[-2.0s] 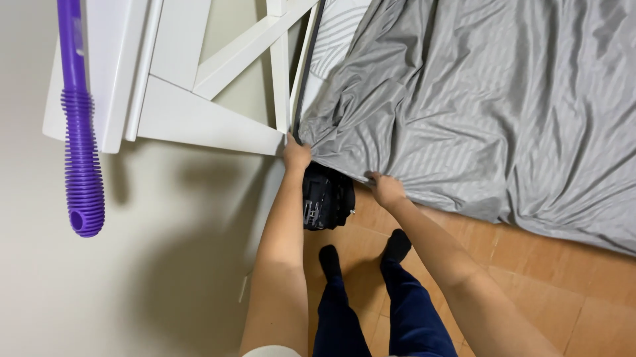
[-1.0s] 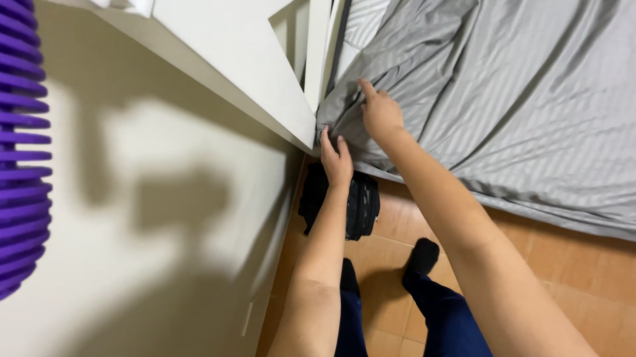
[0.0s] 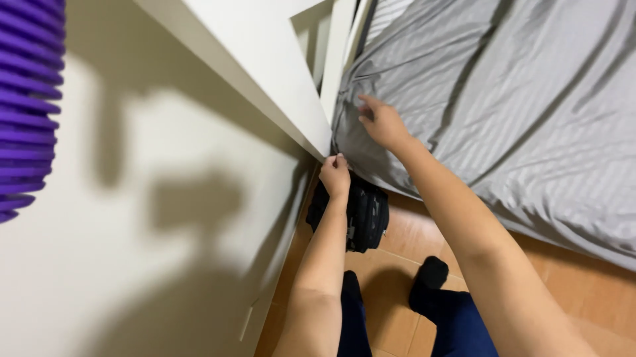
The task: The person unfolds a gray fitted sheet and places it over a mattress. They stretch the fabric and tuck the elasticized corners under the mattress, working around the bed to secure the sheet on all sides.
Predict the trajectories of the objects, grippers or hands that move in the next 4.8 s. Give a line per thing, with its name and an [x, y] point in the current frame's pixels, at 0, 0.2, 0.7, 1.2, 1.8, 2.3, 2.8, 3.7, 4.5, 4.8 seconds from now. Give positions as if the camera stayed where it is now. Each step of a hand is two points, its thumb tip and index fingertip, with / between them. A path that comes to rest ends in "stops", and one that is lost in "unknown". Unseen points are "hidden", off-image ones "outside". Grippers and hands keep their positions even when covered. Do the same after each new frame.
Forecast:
gray striped fitted sheet: [507, 114] [528, 122] [588, 136] [634, 125] outside outside outside outside outside outside
left hand: [341, 156]/[342, 158] [379, 146]/[372, 136] [365, 151]/[371, 150] [356, 137]/[351, 130] [520, 149]/[515, 149] [571, 94]/[555, 90] [530, 77]/[514, 70] outside outside [415, 13]/[389, 1]
right hand: [362, 121]/[360, 95] [422, 146]/[428, 142] [486, 202]/[491, 197] [464, 192]/[464, 182] [598, 179]/[602, 166] outside outside outside outside outside

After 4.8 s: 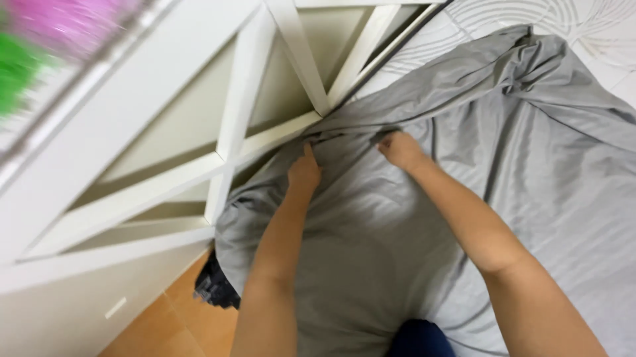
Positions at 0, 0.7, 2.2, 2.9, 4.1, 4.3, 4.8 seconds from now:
gray striped fitted sheet: [447, 203] [426, 218] [404, 284] [397, 334] [541, 315] stops
left hand: [321, 170]/[308, 147] [306, 177]/[304, 165] [266, 225]/[250, 200] [257, 283]/[263, 282] outside outside outside
right hand: [377, 147]/[383, 145] [363, 120]/[371, 126] [288, 244]/[295, 230] [302, 337]/[312, 333] outside outside outside

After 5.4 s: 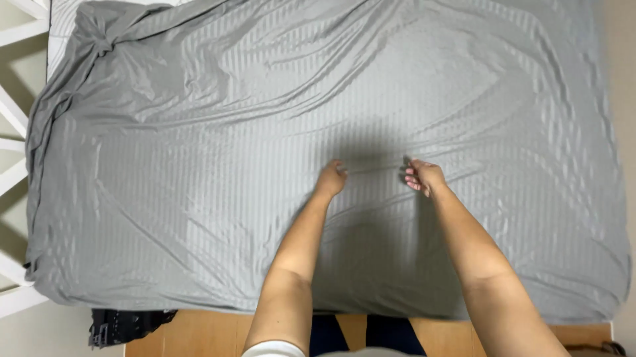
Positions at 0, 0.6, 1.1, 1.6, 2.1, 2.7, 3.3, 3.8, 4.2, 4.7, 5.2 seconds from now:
gray striped fitted sheet: [323, 139] [334, 137] [337, 140] [340, 150] stops
left hand: [346, 172]/[340, 162] [333, 125]/[331, 124] [366, 150]/[364, 136] [410, 225]/[407, 215] [414, 256]/[415, 246] [525, 319]/[526, 296] outside outside outside outside outside
right hand: [412, 159]/[409, 165] [426, 128]/[423, 135] [435, 119]/[427, 120] [439, 187]/[437, 184] [452, 244]/[449, 231] [553, 306]/[542, 281] outside outside outside outside outside

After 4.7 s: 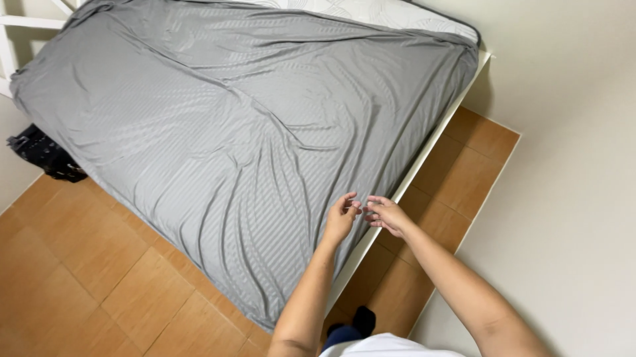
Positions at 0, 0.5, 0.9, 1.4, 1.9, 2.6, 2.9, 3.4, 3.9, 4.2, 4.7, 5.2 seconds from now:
gray striped fitted sheet: [238, 124] [238, 124] [238, 124] [238, 124] [238, 124] [317, 81] [337, 63] [364, 41] [366, 53] [364, 50] [379, 53] [370, 58]
left hand: [356, 204]/[355, 193] [403, 139]/[402, 130] [432, 83]/[431, 77] [434, 53]/[428, 53] [413, 30]/[409, 33] [403, 26]/[403, 26] [402, 19]/[398, 7] [427, 1]/outside [470, 30]/[467, 29] [478, 36]/[474, 33] [481, 36]/[479, 32] [463, 28]/[462, 23]
right hand: [370, 203]/[367, 198] [413, 140]/[411, 135] [436, 92]/[433, 89] [436, 59]/[431, 60] [423, 38]/[420, 38] [410, 38]/[412, 40] [434, 10]/[438, 12] [460, 8]/outside [472, 25]/[466, 20] [480, 38]/[482, 33] [499, 49]/[499, 52] [485, 56]/[482, 54]

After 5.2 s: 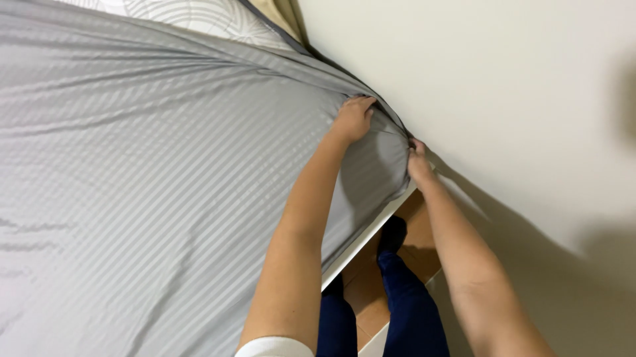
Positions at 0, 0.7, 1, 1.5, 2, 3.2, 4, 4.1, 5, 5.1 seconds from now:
gray striped fitted sheet: [179, 169] [118, 214] [121, 215] [128, 214] [116, 181] [100, 128] [81, 131] [84, 131] [35, 141] [28, 135]
left hand: [372, 112]/[374, 99] [261, 123]/[255, 112] [254, 99]/[230, 83] [248, 90]/[220, 69] [239, 83]/[213, 64] outside [144, 16]/[126, 14] [145, 14]/[126, 11] outside outside
right hand: [412, 147]/[413, 137] [282, 99]/[282, 94] [219, 40]/[215, 31] [180, 45]/[195, 44] outside outside outside outside outside outside

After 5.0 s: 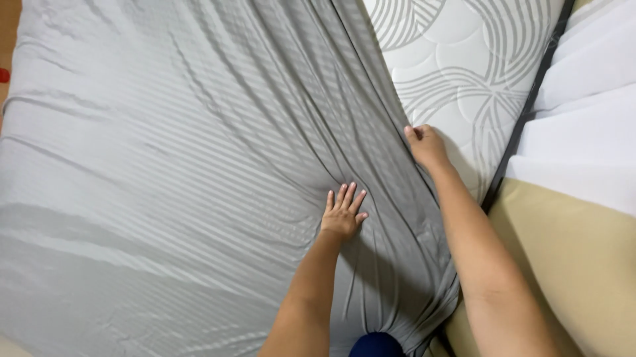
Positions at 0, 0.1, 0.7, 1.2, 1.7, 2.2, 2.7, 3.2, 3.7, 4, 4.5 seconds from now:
gray striped fitted sheet: [209, 183] [214, 171] [201, 176] [195, 255] [228, 311] [259, 274] [268, 207] [312, 86] [310, 24] outside outside
left hand: [366, 214]/[363, 190] [372, 210]/[368, 186] [343, 228]/[340, 204] [330, 283]/[324, 265] [408, 308]/[410, 293] [419, 303]/[423, 294] [383, 181]/[366, 155] [440, 48]/[414, 28] outside outside outside
right hand: [406, 128]/[413, 132] [401, 122]/[400, 131] [379, 156]/[394, 146] [388, 242]/[396, 233] [453, 310]/[433, 293] [547, 281]/[548, 276] [407, 185]/[435, 159] outside outside outside outside

